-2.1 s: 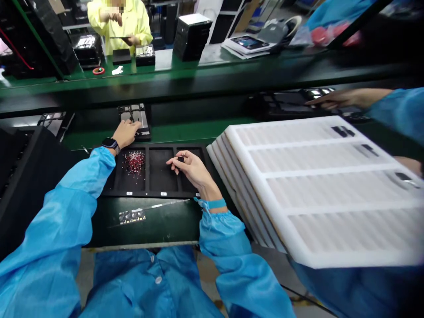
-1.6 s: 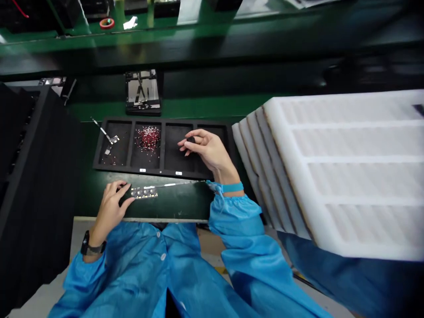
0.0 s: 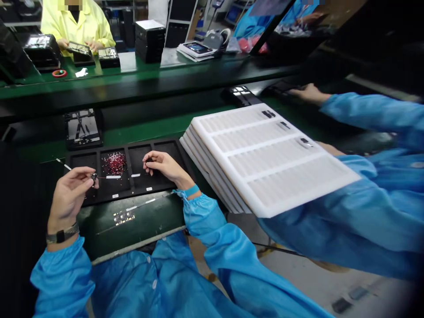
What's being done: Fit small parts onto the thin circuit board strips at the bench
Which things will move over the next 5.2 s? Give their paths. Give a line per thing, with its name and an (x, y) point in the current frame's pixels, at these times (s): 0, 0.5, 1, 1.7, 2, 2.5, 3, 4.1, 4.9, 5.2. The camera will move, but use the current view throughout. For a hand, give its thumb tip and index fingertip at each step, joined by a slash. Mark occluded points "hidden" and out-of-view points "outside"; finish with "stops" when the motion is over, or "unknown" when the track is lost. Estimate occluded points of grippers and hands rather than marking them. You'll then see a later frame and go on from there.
thin circuit board strip with black flex cable: (109, 178) (125, 188) (134, 198) (130, 201) (129, 202) (128, 202) (127, 204) (117, 195) (64, 165) (57, 166)
left hand: (96, 180)/(92, 171) (114, 181)/(116, 174) (128, 183)/(127, 181) (126, 184)/(127, 182) (125, 184)/(127, 181) (124, 183)/(129, 183) (126, 187)/(128, 184) (110, 182)/(109, 178) (65, 173)/(62, 166) (66, 174)/(62, 171)
right hand: (144, 165)/(144, 161) (139, 168)/(142, 169) (126, 183)/(131, 184) (126, 185)/(130, 186) (125, 184)/(130, 185) (126, 185)/(131, 187) (125, 188)/(130, 189) (131, 171)/(135, 171) (110, 163)/(108, 164) (105, 160)/(105, 162)

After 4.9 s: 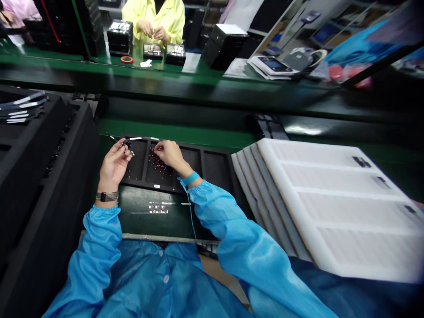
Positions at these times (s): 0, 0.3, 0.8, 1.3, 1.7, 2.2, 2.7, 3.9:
thin circuit board strip with black flex cable: (134, 140) (130, 139) (137, 141) (162, 155) (165, 157) (165, 158) (165, 158) (165, 151)
left hand: (125, 147)/(124, 140) (128, 148)/(123, 145) (137, 151)/(130, 147) (160, 162)/(154, 158) (163, 166)/(157, 161) (166, 168)/(157, 163) (165, 168)/(158, 164) (158, 160)/(153, 154)
right hand: (155, 152)/(153, 152) (158, 148)/(157, 149) (161, 150)/(160, 148) (159, 169)/(159, 173) (162, 171)/(162, 175) (162, 172)/(163, 176) (162, 172)/(163, 177) (181, 168)/(180, 162)

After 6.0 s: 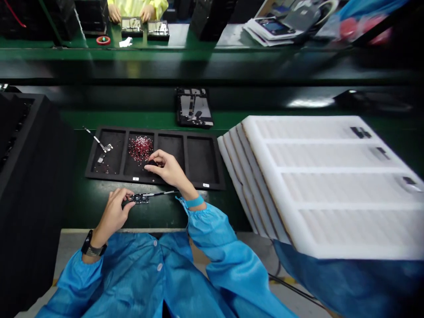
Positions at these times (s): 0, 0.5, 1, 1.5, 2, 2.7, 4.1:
thin circuit board strip with black flex cable: (148, 196) (148, 193) (140, 186) (154, 187) (155, 174) (149, 190) (144, 191)
left hand: (131, 201)/(133, 197) (132, 200)/(134, 198) (125, 190)/(126, 181) (145, 177)/(149, 179) (149, 170)/(146, 166) (151, 171)/(146, 170) (148, 174)/(147, 174)
right hand: (142, 167)/(150, 162) (145, 165)/(149, 167) (148, 166)/(153, 168) (153, 161)/(158, 169) (153, 165)/(155, 169) (148, 173)/(150, 177) (145, 177)/(148, 181)

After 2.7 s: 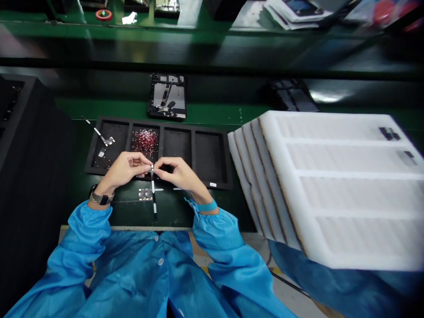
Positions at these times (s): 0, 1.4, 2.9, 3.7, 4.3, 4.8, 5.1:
thin circuit board strip with black flex cable: (153, 188) (148, 189) (127, 167) (123, 158) (104, 125) (96, 125) (100, 127)
left hand: (156, 169)/(151, 167) (152, 171)/(151, 171) (117, 145)/(114, 143) (105, 137)/(102, 136) (95, 135)/(87, 130) (93, 136)/(86, 132) (96, 136)/(89, 130)
right hand: (153, 170)/(154, 174) (150, 175)/(152, 178) (163, 167)/(170, 163) (168, 157)/(175, 161) (140, 147)/(138, 141) (137, 136)/(138, 137) (136, 134)/(138, 130)

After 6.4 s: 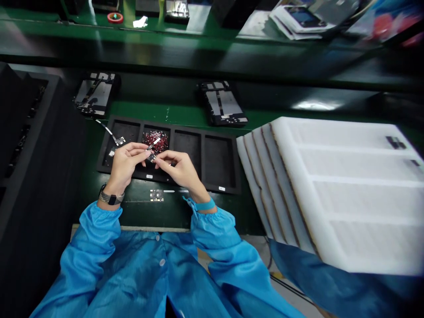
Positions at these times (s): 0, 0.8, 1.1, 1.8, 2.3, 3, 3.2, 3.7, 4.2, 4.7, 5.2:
thin circuit board strip with black flex cable: (154, 146) (156, 148) (157, 147) (211, 69) (223, 94) (209, 99) stops
thin circuit board strip with black flex cable: (164, 193) (164, 193) (164, 193) (164, 193) (164, 193) (164, 193) (167, 193) (169, 194) (169, 195) (170, 199) (154, 172)
left hand: (154, 153)/(148, 149) (156, 154)/(148, 150) (156, 153)/(148, 151) (196, 83)/(201, 80) (203, 101)/(207, 98) (151, 197)/(153, 190) (149, 198)/(151, 194) (152, 196)/(154, 194) (152, 197)/(153, 196) (154, 198)/(152, 201) (139, 182)/(135, 172)
right hand: (152, 160)/(153, 164) (155, 161)/(155, 162) (154, 160)/(154, 159) (168, 178)/(170, 170) (193, 156)/(193, 153) (165, 166)/(169, 160) (164, 166)/(170, 160) (163, 164)/(172, 160) (169, 157)/(173, 161) (174, 155)/(174, 161) (173, 162)/(170, 163)

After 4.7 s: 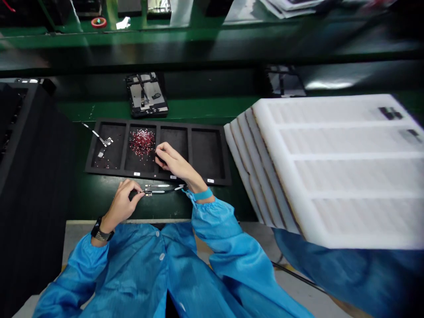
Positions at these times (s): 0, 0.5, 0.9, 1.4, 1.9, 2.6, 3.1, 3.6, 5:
thin circuit board strip with black flex cable: (157, 192) (130, 165) (134, 133) (146, 143) (141, 143) (147, 179) (146, 181) (146, 180) (143, 183)
left hand: (142, 192)/(140, 195) (117, 175)/(114, 166) (141, 145)/(131, 143) (153, 153)/(144, 150) (133, 147)/(129, 133) (150, 164)/(148, 160) (150, 166)/(149, 163) (149, 164)/(148, 163) (147, 168)/(143, 165)
right hand: (153, 148)/(157, 155) (151, 155)/(153, 156) (150, 156)/(150, 160) (150, 156)/(152, 161) (166, 151)/(166, 157) (148, 167)/(152, 171) (148, 167)/(151, 171) (149, 167)/(150, 171) (145, 172)/(154, 171)

